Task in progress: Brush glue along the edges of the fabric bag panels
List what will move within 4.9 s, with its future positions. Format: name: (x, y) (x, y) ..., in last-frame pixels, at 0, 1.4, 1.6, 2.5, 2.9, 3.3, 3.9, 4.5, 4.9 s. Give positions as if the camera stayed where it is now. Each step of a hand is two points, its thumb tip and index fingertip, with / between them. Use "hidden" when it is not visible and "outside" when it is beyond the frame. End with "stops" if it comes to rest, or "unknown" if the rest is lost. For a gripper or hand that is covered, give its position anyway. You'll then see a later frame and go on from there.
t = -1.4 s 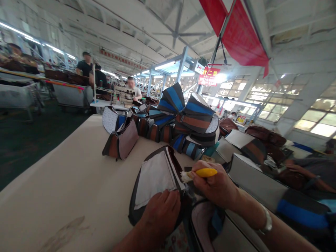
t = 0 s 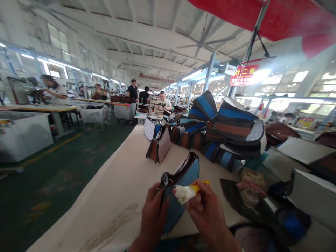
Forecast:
yellow-handled glue brush: hidden (240, 181) (237, 185) (207, 190) (211, 193) (229, 202) (223, 200) (226, 203) (211, 223)
blue and grey fabric bag: (180, 189) (167, 206) (166, 205) (166, 204) stops
left hand: (167, 197)/(168, 187) (147, 161)/(147, 161) (143, 164)/(143, 161) (179, 213)/(181, 209) (178, 210)/(177, 207) (177, 207)/(176, 210) (176, 199)/(175, 200) (189, 210)/(191, 212) (193, 216)/(193, 220)

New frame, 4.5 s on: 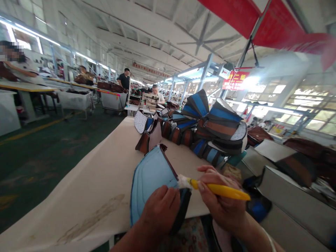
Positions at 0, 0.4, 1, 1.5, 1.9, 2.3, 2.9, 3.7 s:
yellow-handled glue brush: (213, 188) (198, 207) (210, 206) (220, 181) (181, 177) (180, 172) (185, 156) (186, 169)
blue and grey fabric bag: (158, 189) (156, 190) (157, 192) (165, 202) (162, 213) (167, 206) (174, 202) (174, 202)
left hand: (178, 198)/(179, 199) (181, 203)/(180, 207) (182, 206)/(181, 208) (155, 194)/(158, 191) (140, 192)/(145, 190) (145, 191)/(150, 183) (161, 181)/(162, 173) (158, 183)/(159, 175)
right hand: (203, 184)/(202, 189) (193, 198)/(193, 206) (202, 205)/(205, 213) (210, 182)/(210, 179) (184, 172)/(182, 185) (184, 164)/(185, 177) (180, 153)/(179, 158) (176, 167)/(173, 169)

